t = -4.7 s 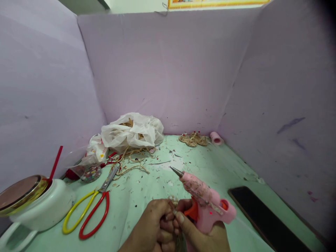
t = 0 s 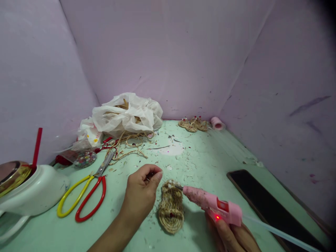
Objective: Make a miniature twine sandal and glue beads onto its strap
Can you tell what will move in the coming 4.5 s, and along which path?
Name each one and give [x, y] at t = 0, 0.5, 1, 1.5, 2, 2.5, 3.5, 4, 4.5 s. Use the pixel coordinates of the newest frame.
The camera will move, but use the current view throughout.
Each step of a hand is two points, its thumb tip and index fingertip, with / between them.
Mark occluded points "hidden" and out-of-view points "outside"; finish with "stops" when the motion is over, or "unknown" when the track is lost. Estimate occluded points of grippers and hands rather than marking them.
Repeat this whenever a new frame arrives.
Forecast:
pink hot glue gun: hidden hidden [238, 190] [193, 170] [192, 170] [193, 170] [195, 170] [199, 177] [187, 180]
left hand: [162, 173]/[162, 174] [161, 174]/[162, 176] [165, 181]/[168, 185] [172, 185]/[175, 189] [174, 185]/[175, 192] [172, 188]/[174, 189] [165, 184]/[169, 179] [165, 195]/[170, 184] [159, 195]/[167, 181]

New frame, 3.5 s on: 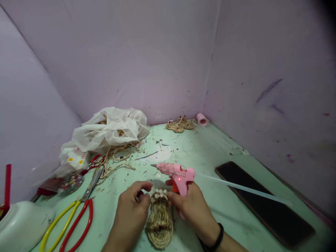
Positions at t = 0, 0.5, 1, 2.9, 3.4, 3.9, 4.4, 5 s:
pink hot glue gun: [178, 174] [181, 181] [170, 187] [169, 188] [195, 165] stops
miniature twine sandal: [160, 221] [159, 224] [155, 226] [156, 226] [159, 225] stops
left hand: [149, 197]/[154, 190] [151, 209]/[156, 195] [146, 209]/[153, 192] [148, 203]/[153, 193] [134, 169]/[138, 170] [145, 165]/[144, 163] [139, 164]/[143, 160] [147, 160]/[150, 161]
right hand: [168, 193]/[168, 187] [165, 200]/[168, 196] [155, 199]/[160, 187] [154, 198]/[160, 189] [181, 175]/[189, 188] [181, 175]/[186, 182] [180, 176]/[188, 190] [180, 175]/[187, 186]

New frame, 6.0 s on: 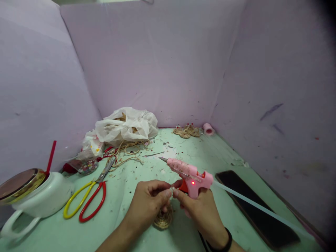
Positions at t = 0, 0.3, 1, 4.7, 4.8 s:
pink hot glue gun: [192, 176] [189, 182] [186, 188] hidden [198, 188]
left hand: [172, 189]/[172, 191] [172, 190]/[171, 194] [165, 200]/[168, 203] [150, 173]/[149, 174] [150, 173]/[149, 174]
right hand: [172, 188]/[173, 188] [172, 190]/[172, 189] [168, 196]/[170, 197] unknown

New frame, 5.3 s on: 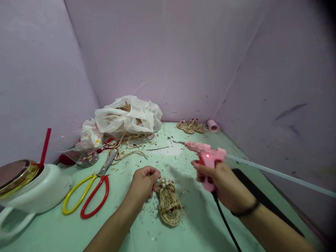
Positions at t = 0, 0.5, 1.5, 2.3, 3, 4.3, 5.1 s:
pink hot glue gun: [207, 153] [183, 144] stops
miniature twine sandal: [169, 203] [169, 203] [169, 199] [172, 193] [171, 190] [171, 199] [171, 198]
left hand: [160, 174]/[160, 176] [161, 172]/[160, 176] [166, 172]/[166, 173] [174, 182]/[177, 183] [173, 184]/[175, 188] [176, 190]/[169, 181] [176, 189]/[170, 182]
right hand: [191, 163]/[196, 166] [180, 139]/[180, 140] [179, 195]/[177, 195] [177, 192]/[175, 185] [176, 192]/[175, 187] [182, 180]/[179, 184] [181, 182]/[180, 184]

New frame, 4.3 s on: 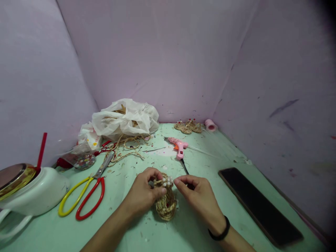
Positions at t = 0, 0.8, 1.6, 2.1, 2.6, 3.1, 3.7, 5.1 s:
miniature twine sandal: [165, 200] [165, 199] [165, 198] [168, 198] [170, 196] [163, 187] [154, 185] [172, 196]
left hand: [167, 190]/[162, 181] [167, 189]/[162, 182] [166, 186]/[161, 178] [167, 190]/[163, 182] [165, 188]/[162, 181] [156, 175]/[154, 171] [149, 171]/[149, 168] unknown
right hand: [175, 180]/[172, 184] [174, 182]/[173, 184] [183, 171]/[180, 170] [173, 180]/[174, 183] [171, 183]/[173, 179] [181, 174]/[179, 174] [181, 204]/[174, 205] unknown

